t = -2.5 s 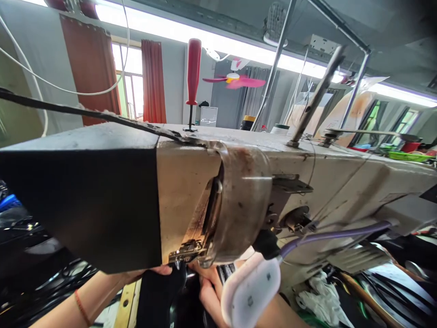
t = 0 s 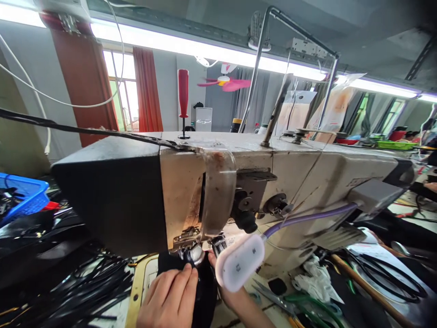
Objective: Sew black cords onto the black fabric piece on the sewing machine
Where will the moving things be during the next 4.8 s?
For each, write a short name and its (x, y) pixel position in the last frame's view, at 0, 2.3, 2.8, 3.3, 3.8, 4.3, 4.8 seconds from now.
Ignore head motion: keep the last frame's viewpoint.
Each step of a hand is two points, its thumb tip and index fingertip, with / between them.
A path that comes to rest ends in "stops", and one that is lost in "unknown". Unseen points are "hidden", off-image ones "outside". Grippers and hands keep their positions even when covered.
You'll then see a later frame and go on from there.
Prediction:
black fabric piece: (199, 290) (163, 302) (173, 310) (178, 308) (180, 309) (176, 307) (173, 308)
thin black cord: hidden (110, 222) (163, 272) (164, 270) (164, 268) (165, 267) (136, 282)
left hand: (183, 284)/(195, 272) (112, 213)/(120, 212) (149, 283)/(167, 273) (166, 280)/(179, 265) (159, 285)/(177, 269) (169, 265)/(169, 267) (166, 261)/(170, 261)
right hand: (205, 254)/(199, 246) (212, 290)/(200, 283) (199, 274)/(197, 272) (191, 268)/(188, 270) (194, 275)/(191, 275) (194, 272)/(189, 274) (194, 270)/(187, 271)

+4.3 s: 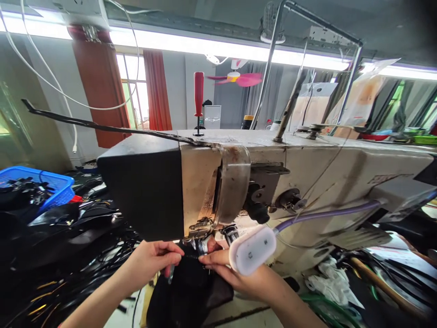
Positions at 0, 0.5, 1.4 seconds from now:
thin black cord: (179, 257) (154, 268) (178, 255)
right hand: (207, 263)/(201, 265) (207, 261)/(199, 262) (202, 255)/(203, 256)

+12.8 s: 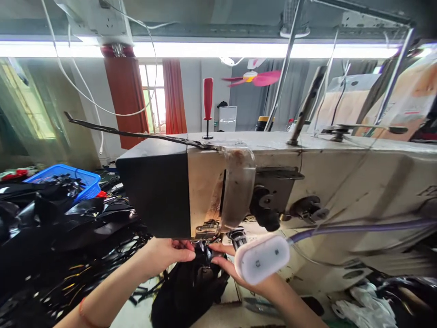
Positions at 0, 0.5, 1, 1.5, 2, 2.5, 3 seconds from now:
left hand: (194, 256)/(193, 253) (198, 254)/(194, 254) (182, 268)/(194, 272) (183, 269)/(194, 275) (199, 250)/(197, 249) (198, 245)/(199, 257) (198, 246)/(201, 250)

